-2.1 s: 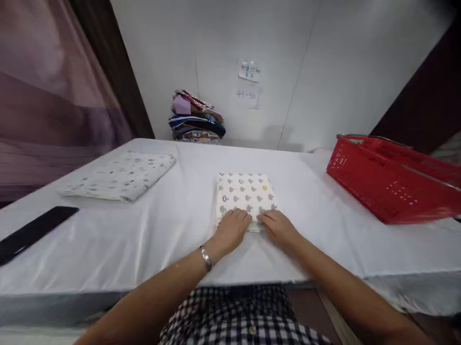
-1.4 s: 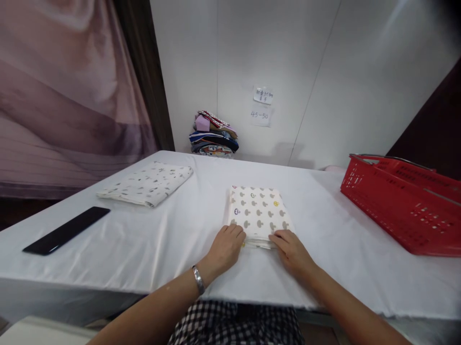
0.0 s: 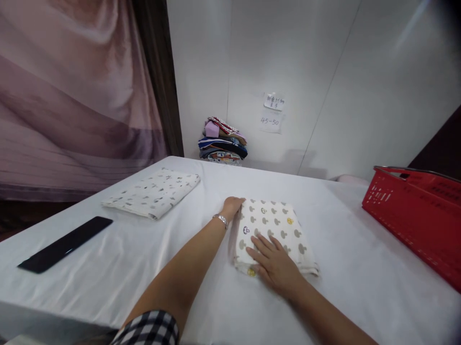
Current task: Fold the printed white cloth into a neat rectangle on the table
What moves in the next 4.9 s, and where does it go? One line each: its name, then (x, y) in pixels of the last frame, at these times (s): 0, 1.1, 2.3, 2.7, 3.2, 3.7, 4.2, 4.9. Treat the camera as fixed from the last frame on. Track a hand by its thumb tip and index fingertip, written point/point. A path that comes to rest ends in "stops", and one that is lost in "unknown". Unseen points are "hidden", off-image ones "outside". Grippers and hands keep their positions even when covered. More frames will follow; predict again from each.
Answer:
left hand: (246, 200)/(244, 204) (246, 201)/(242, 207) (269, 240)/(267, 227) (273, 251)/(274, 237) (273, 251)/(274, 237) (273, 252)/(275, 238) (273, 252)/(274, 238) (278, 261)/(280, 255)
right hand: (255, 267)/(246, 250) (253, 271)/(245, 252) (309, 265)/(299, 254) (315, 250)/(320, 263) (315, 274)/(311, 256) (319, 270)/(315, 265) (320, 270)/(314, 264) (317, 272)/(310, 259)

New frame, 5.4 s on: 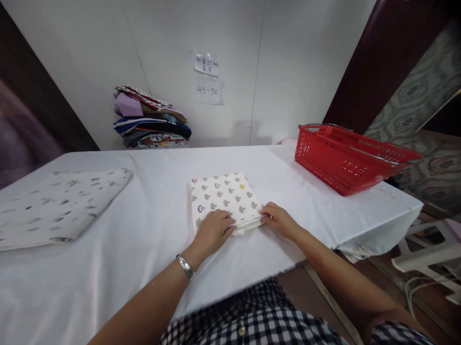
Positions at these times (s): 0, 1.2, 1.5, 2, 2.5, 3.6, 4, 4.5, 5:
folded white cloth with grey mouse-head print: (224, 200) (225, 202) (225, 202) (221, 203) (221, 204) (228, 205) (230, 194) (229, 192) (228, 190)
left hand: (235, 226)/(235, 227) (236, 229)/(235, 227) (235, 228)/(234, 229) (235, 229)/(233, 231) (228, 212)/(226, 215) (203, 204)/(192, 195) (210, 209)/(202, 197) (208, 208)/(206, 198) (214, 210)/(213, 214)
right hand: (264, 218)/(260, 217) (264, 221)/(261, 219) (266, 217)/(264, 221) (243, 218)/(235, 206) (231, 210)/(233, 197) (249, 200)/(253, 187) (249, 182)/(253, 171) (223, 214)/(218, 201) (224, 223)/(220, 210)

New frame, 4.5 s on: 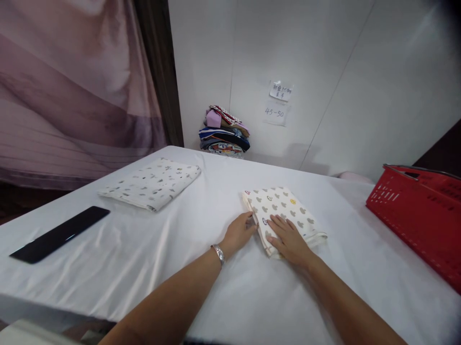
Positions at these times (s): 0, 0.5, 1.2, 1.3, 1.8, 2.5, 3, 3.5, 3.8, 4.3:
left hand: (255, 226)/(255, 214) (261, 230)/(259, 234) (268, 240)/(268, 240) (269, 242)/(268, 241) (268, 231)/(263, 236) (262, 223)/(260, 231) (271, 233)/(265, 236) (275, 230)/(270, 238) (277, 232)/(269, 248) (274, 234)/(269, 253)
right hand: (269, 239)/(265, 222) (271, 251)/(268, 234) (277, 246)/(272, 242) (274, 252)/(271, 242) (287, 238)/(281, 232) (280, 247)/(270, 243) (309, 222)/(304, 216) (318, 221)/(315, 218) (318, 222)/(315, 220) (288, 229)/(284, 220)

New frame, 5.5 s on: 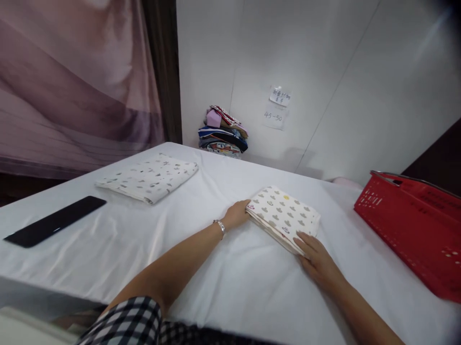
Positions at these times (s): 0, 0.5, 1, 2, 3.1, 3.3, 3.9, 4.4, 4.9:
left hand: (248, 214)/(253, 204) (244, 220)/(252, 215) (245, 231)/(256, 217) (265, 233)/(266, 232) (263, 234)/(267, 230) (263, 231)/(267, 229) (259, 232)/(266, 233) stops
right hand: (304, 255)/(295, 239) (302, 258)/(293, 244) (291, 247)/(284, 242) (297, 254)/(290, 243) (306, 255)/(298, 248) (308, 241)/(301, 239) (306, 254)/(298, 251) (299, 251)/(298, 252) (306, 253)/(306, 256)

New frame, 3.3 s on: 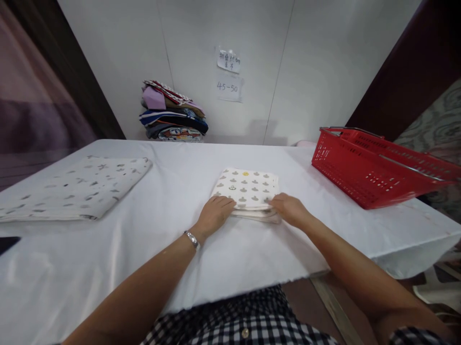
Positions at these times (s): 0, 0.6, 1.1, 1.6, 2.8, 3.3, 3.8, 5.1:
left hand: (233, 208)/(237, 205) (230, 211)/(237, 209) (231, 212)/(237, 209) (232, 212)/(238, 209) (250, 227)/(258, 215) (249, 227)/(257, 216) (239, 214)/(243, 214) (221, 207)/(222, 197)
right hand: (274, 203)/(268, 204) (274, 215)/(269, 214) (269, 215)/(268, 215) (274, 214)/(275, 216) (248, 196)/(254, 182) (259, 186)/(266, 178) (266, 186)/(267, 181) (255, 215)/(249, 204)

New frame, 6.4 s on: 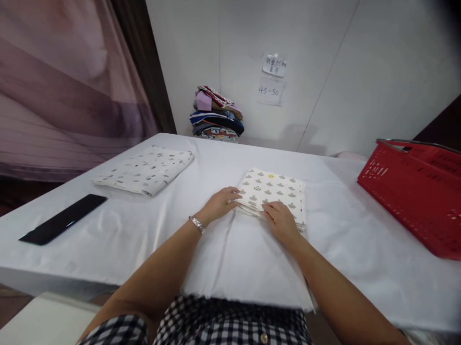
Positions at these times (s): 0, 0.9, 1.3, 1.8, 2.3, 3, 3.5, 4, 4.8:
left hand: (239, 203)/(243, 199) (232, 209)/(232, 214) (234, 211)/(239, 204) (237, 207)/(238, 206) (237, 206)/(238, 206) (236, 208)/(236, 209) (234, 212)/(235, 212) stops
right hand: (265, 212)/(260, 207) (265, 210)/(261, 207) (265, 208)/(261, 206) (262, 209)/(259, 207) (261, 210)/(259, 207) (260, 212)/(258, 206) (261, 212)/(257, 206) (262, 220)/(256, 207) (263, 216)/(260, 217)

